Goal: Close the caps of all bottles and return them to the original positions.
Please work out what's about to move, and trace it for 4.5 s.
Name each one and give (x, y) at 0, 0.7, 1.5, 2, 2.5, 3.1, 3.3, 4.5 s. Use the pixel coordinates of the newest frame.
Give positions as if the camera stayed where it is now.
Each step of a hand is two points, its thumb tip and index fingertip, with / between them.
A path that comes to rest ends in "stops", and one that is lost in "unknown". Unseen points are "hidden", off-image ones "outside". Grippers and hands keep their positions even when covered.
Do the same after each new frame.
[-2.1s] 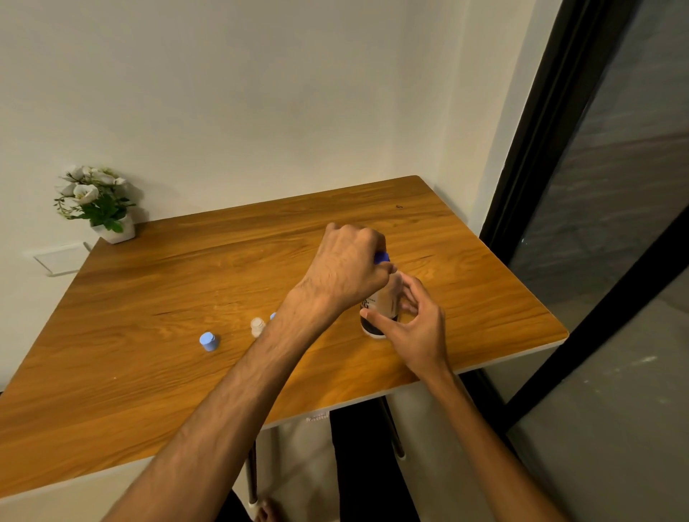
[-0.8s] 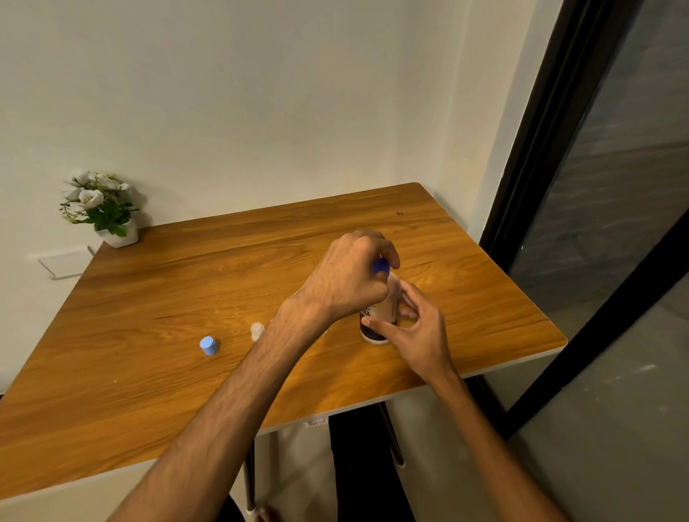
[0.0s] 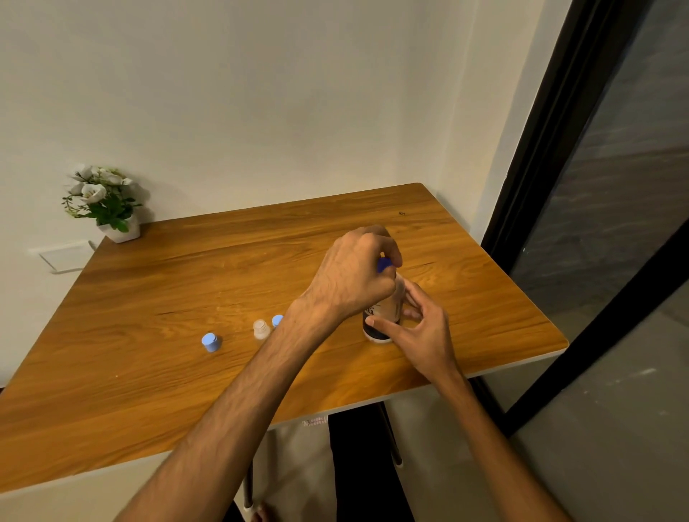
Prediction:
small light blue cap: (277, 321) (277, 321) (276, 328) (297, 319) (321, 307) stops
left hand: (394, 264)/(397, 258) (392, 260)/(395, 248) (286, 316)/(281, 301) (316, 290)/(309, 291) (328, 294)/(319, 294) (330, 313)/(328, 303) (334, 309)/(330, 296) (223, 345)/(214, 336)
right hand: (368, 318)/(396, 273) (373, 324)/(413, 275) (302, 332)/(328, 297) (311, 326)/(324, 306) (310, 327)/(325, 308) (319, 331)/(324, 313) (319, 331)/(323, 315) (248, 354)/(267, 326)

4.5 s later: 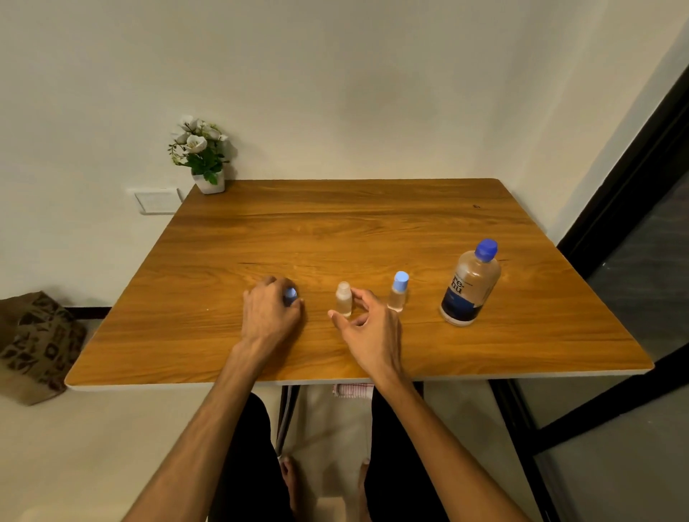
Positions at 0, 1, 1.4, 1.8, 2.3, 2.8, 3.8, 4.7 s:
large clear bottle with blue label: (470, 286) (470, 286) (470, 286) (470, 286) (470, 286) (470, 286) (460, 240) (254, 165)
dark blue bottle cap: (487, 250) (487, 250) (487, 250) (487, 250) (487, 250) (487, 250) (474, 204) (247, 133)
small light blue cap: (290, 295) (346, 291) stops
left hand: (302, 300)/(294, 291) (346, 297)/(362, 287) (346, 299)/(360, 297) (346, 299)/(359, 297) (355, 296)/(354, 275) (352, 298)/(366, 282) (475, 256)/(445, 224) (263, 166)/(247, 160)
right hand: (330, 312)/(348, 289) (341, 311)/(348, 296) (342, 310)/(347, 299) (344, 316)/(347, 298) (348, 319)/(345, 300) (349, 322)/(346, 297) (447, 273)/(462, 242) (256, 180)/(264, 173)

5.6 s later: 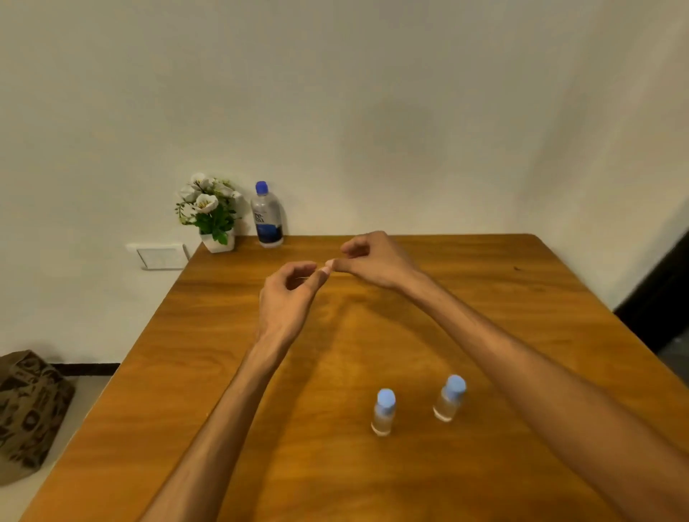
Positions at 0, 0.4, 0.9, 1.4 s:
small clear bottle: (447, 407) (447, 407) (390, 331) (325, 243)
small clear bottle: (382, 421) (382, 421) (346, 341) (305, 248)
small light blue cap: (454, 387) (454, 387) (391, 314) (325, 230)
small light blue cap: (385, 400) (385, 400) (344, 324) (302, 234)
left hand: (325, 267)/(318, 264) (404, 437)/(376, 385) (354, 346)/(345, 328) (309, 251)/(303, 245)
right hand: (327, 260)/(341, 248) (458, 405)/(471, 357) (379, 339)/(391, 325) (318, 245)/(324, 246)

